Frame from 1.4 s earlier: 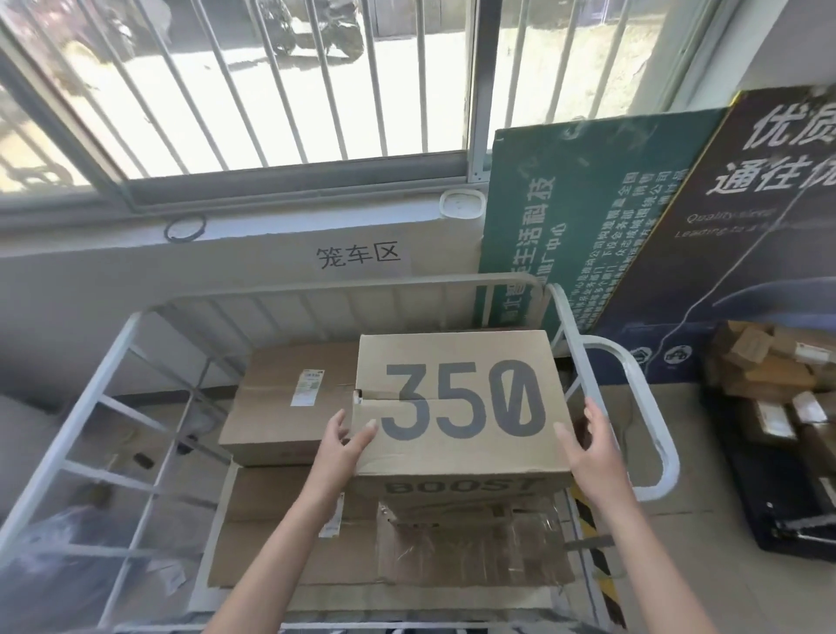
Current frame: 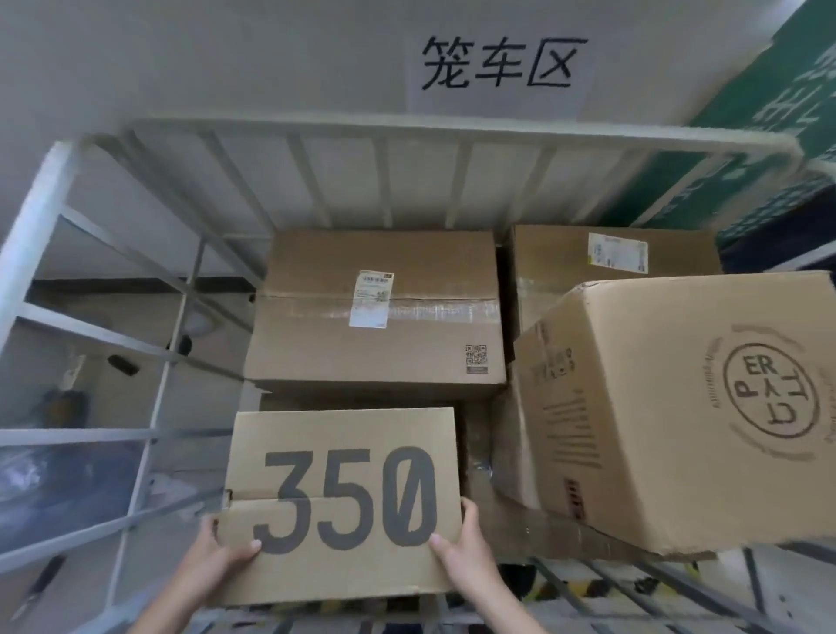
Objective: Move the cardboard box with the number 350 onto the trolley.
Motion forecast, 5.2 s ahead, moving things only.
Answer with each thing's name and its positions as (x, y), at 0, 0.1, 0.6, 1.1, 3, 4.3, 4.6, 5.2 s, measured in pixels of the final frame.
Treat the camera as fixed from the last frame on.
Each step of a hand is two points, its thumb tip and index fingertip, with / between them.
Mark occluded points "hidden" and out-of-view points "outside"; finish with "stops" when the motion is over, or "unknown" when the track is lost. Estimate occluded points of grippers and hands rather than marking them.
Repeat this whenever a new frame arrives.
cardboard shoe box marked 350: (342, 503) (352, 489) (389, 459) (387, 459) hidden hidden hidden hidden
cardboard box with round letter logo: (679, 412) (679, 412) (679, 412) (679, 412) (358, 513) (433, 485) stops
left hand: (266, 550)/(236, 529) (285, 522)/(258, 506) (335, 481)/(314, 469) (333, 472)/(313, 470) (301, 582)/(278, 539) (339, 512)/(317, 475) (298, 427)/(285, 414) (283, 355)/(253, 354)
right hand: (431, 532)/(456, 496) (431, 518)/(454, 487) (452, 483)/(465, 452) (409, 494)/(418, 457) (470, 572)/(496, 551) (540, 527)/(549, 498) (569, 457)/(569, 435) (532, 370)/(532, 361)

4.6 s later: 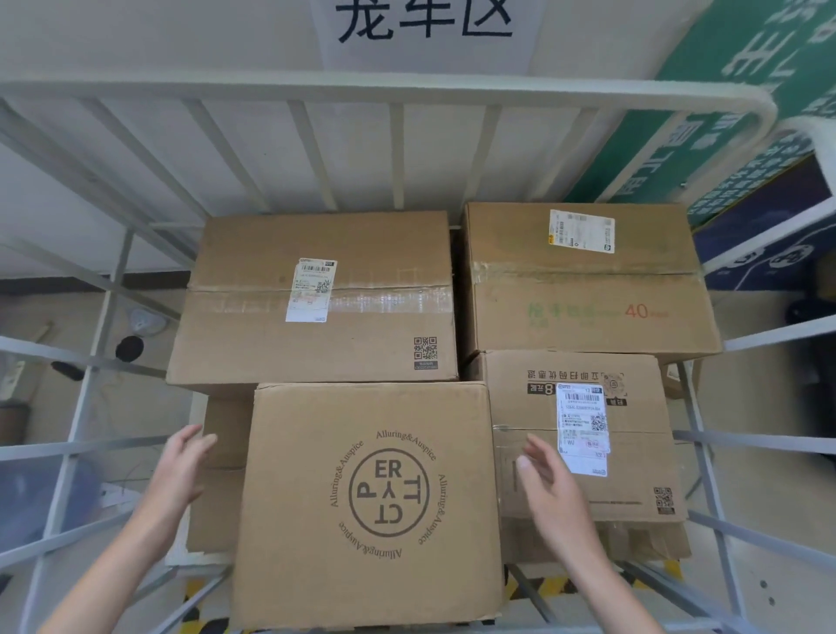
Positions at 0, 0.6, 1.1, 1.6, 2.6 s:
wide taped cardboard box with white label and QR code: (317, 297) (318, 299) (332, 299) stops
left hand: (211, 438)/(202, 423) (207, 356)/(176, 355) (213, 370)/(189, 363) (249, 341)/(224, 318) (413, 622)/(376, 530)
right hand: (519, 461)/(521, 435) (480, 364)/(484, 352) (473, 368)/(478, 356) (509, 374)/(510, 357) outside/(460, 565)

